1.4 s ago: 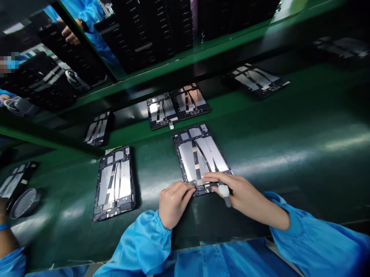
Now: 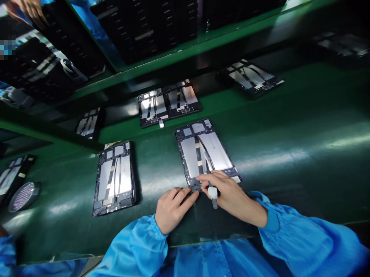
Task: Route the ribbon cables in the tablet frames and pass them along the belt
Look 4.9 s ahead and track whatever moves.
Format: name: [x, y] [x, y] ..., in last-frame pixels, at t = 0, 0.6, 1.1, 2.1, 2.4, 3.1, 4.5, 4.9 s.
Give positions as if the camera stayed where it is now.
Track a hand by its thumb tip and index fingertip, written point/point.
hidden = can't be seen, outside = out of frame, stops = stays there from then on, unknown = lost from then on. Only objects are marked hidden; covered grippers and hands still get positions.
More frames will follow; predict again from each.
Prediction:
black tweezers with white band: [213, 192] [221, 193] [224, 190] [218, 190] [218, 196] [214, 166] [222, 165] [223, 166]
left hand: [188, 198]/[198, 191] [187, 195]/[195, 187] [186, 195]/[194, 187] [184, 198]/[192, 191] [192, 225]/[202, 220] [194, 210]/[197, 203] [191, 200]/[199, 192] [190, 197]/[199, 190]
right hand: [211, 187]/[195, 180] [208, 192]/[203, 189] [210, 187]/[206, 188] [206, 191]/[202, 190] [205, 200]/[208, 203] [200, 176]/[207, 176] [207, 172]/[212, 173] [209, 173]/[214, 175]

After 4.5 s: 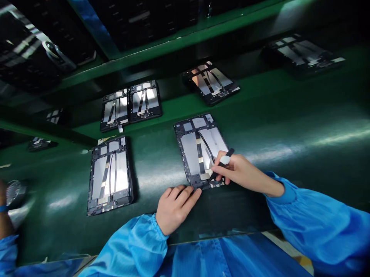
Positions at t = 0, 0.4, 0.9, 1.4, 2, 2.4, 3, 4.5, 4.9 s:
black tweezers with white band: [223, 162] [224, 163] [225, 165] [244, 150] [230, 152] [225, 147] [242, 144] [219, 193] [218, 191]
tablet frame with ribbon cables: [202, 150] [202, 150] [202, 150] [205, 149] [158, 90] [136, 98] stops
tablet frame with ribbon cables: [145, 101] [145, 101] [145, 101] [145, 101] [145, 101] [120, 96] [126, 79] [212, 156] [210, 154]
left hand: [190, 199]/[199, 190] [190, 195]/[199, 188] [190, 194]/[202, 187] [195, 197]/[200, 188] [169, 122]/[171, 112] [120, 111]/[119, 112] [113, 119]/[116, 120] [200, 193]/[203, 192] [200, 194]/[200, 192]
right hand: [207, 170]/[213, 170] [210, 170]/[215, 173] [212, 173]/[215, 174] [226, 151]/[228, 157] [223, 150]/[220, 155] [219, 143]/[210, 147] [236, 137]/[219, 134] [208, 190]/[199, 184] [206, 189]/[199, 183]

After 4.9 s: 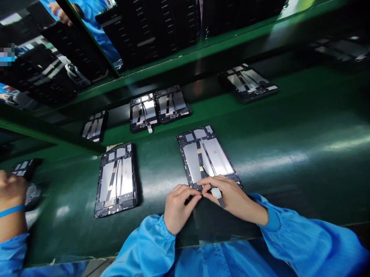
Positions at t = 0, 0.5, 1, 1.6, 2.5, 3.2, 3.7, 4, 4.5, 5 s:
black tweezers with white band: [216, 193] [215, 193] [213, 196] [231, 196] [228, 202] [221, 215] [214, 170] [215, 172] [218, 173] [235, 178]
left hand: [199, 197]/[200, 195] [200, 198]/[199, 198] [191, 204]/[200, 195] [192, 203]/[201, 193] [190, 204]/[199, 196] [201, 244]/[210, 236] [197, 207]/[201, 201] [197, 209]/[202, 202] [199, 210]/[207, 203] [200, 208]/[210, 201]
right hand: [205, 192]/[198, 186] [206, 192]/[197, 185] [211, 192]/[197, 185] [219, 195]/[208, 186] [215, 201]/[208, 199] [209, 220]/[214, 224] [202, 181]/[208, 181] [203, 184]/[209, 184] [205, 185]/[211, 185] [223, 184]/[228, 187]

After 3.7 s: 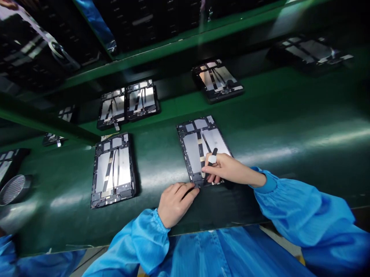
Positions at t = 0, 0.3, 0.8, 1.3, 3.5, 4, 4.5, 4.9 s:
black tweezers with white band: [212, 160] [212, 162] [215, 163] [232, 167] [245, 158] [271, 153] [294, 165] [305, 169]
tablet frame with ribbon cables: [142, 99] [142, 99] [142, 99] [142, 99] [120, 100] [148, 108] [229, 147] [233, 147]
left hand: [193, 195]/[198, 189] [194, 197]/[199, 190] [195, 197]/[203, 191] [197, 196]/[206, 189] [109, 113]/[114, 116] [129, 133]/[131, 136] [227, 202]/[223, 195] [217, 195]/[214, 177]
right hand: [199, 170]/[205, 171] [200, 174]/[206, 174] [203, 174]/[208, 175] [220, 173]/[224, 176] [235, 156]/[223, 159] [263, 148]/[239, 142] [277, 166]/[268, 145] [280, 173]/[276, 147]

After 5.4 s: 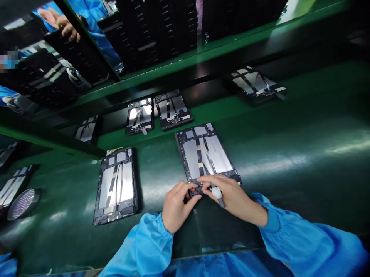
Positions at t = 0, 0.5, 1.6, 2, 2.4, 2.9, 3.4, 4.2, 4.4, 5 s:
black tweezers with white band: [217, 192] [214, 196] [232, 197] [230, 198] [231, 196] [226, 217] [229, 174] [210, 165] [211, 166] [227, 170]
left hand: [198, 194]/[198, 190] [194, 198]/[198, 192] [192, 200]/[200, 191] [190, 201]/[199, 194] [194, 214]/[202, 206] [207, 248]/[214, 238] [205, 235]/[211, 225] [195, 200]/[198, 195] [195, 200]/[200, 195] [195, 199]/[204, 193]
right hand: [204, 187]/[196, 180] [208, 189]/[195, 183] [218, 193]/[213, 192] [218, 196]/[210, 193] [215, 197]/[211, 195] [212, 221]/[218, 222] [211, 183]/[219, 184] [197, 177]/[205, 177] [198, 177]/[205, 178] [213, 176]/[220, 178]

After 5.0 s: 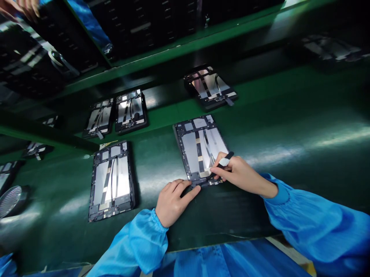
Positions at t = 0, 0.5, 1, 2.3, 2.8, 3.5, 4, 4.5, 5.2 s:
black tweezers with white band: [223, 163] [224, 164] [226, 164] [255, 158] [264, 159] [254, 169] [278, 203] [251, 225] [225, 201]
tablet frame with ribbon cables: [201, 149] [201, 149] [203, 149] [158, 95] stops
tablet frame with ribbon cables: [131, 110] [131, 110] [131, 110] [115, 107] [132, 117] [262, 172] [245, 174] [245, 173] [230, 167]
left hand: [190, 193]/[199, 187] [191, 193]/[201, 185] [195, 193]/[203, 186] [106, 123]/[111, 127] [117, 139]/[119, 132] [199, 191]/[187, 168] [207, 205]/[201, 184] [211, 200]/[212, 197] [210, 202]/[209, 200]
right hand: [209, 170]/[215, 171] [209, 171]/[216, 172] [213, 169]/[219, 171] [241, 156]/[235, 154] [254, 154]/[240, 151] [243, 182]/[241, 153] [255, 201]/[250, 190] [240, 226]/[229, 223] [222, 196]/[208, 194]

